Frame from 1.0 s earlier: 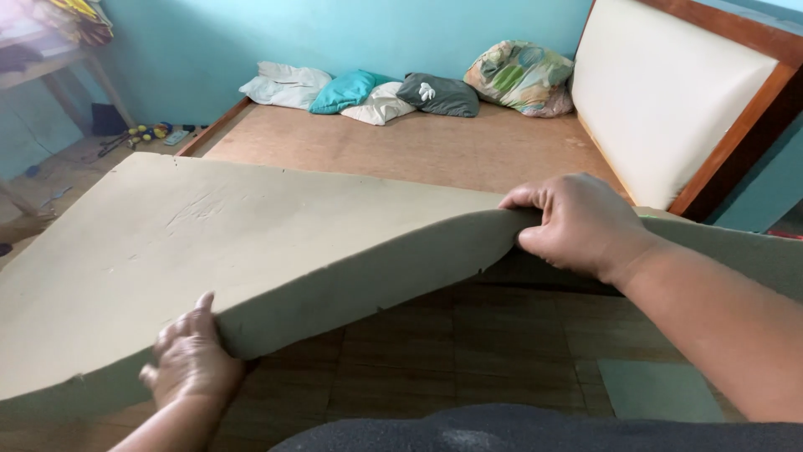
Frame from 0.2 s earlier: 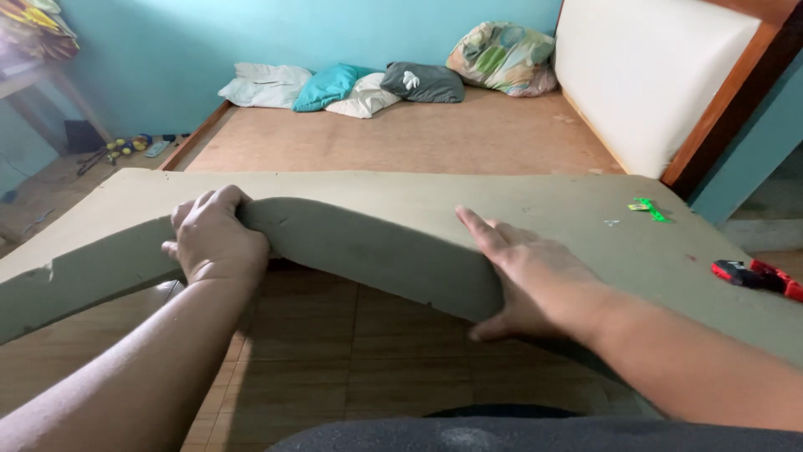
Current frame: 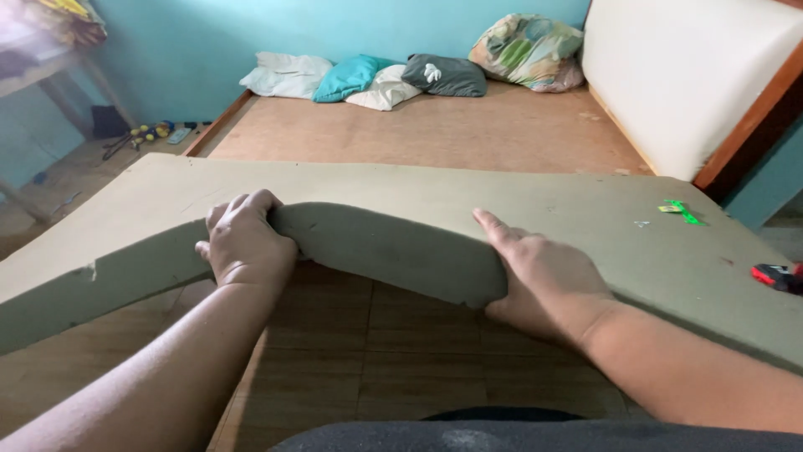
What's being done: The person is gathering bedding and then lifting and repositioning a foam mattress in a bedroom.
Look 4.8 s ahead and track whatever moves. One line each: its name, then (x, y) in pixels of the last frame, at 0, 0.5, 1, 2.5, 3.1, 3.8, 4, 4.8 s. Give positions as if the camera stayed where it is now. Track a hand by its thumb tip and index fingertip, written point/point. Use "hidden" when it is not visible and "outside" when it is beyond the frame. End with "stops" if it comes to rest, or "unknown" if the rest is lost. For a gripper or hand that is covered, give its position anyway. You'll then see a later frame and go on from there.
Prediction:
olive-green foam mattress: (401, 213) (365, 219) (327, 204) (475, 209) (482, 172) (442, 119) (426, 102) (333, 99)
left hand: (278, 239)/(280, 215) (270, 279)/(254, 230) (95, 265)/(89, 233) (360, 139)/(335, 114) (419, 94)/(388, 35) (407, 49)/outside (409, 46)/outside (267, 18)/outside
right hand: (492, 311)/(482, 207) (479, 264)/(464, 225) (482, 190)/(458, 176) (717, 120)/(706, 84) (600, 124)/(626, 46) (558, 73)/(546, 4) (483, 59)/outside (421, 33)/outside

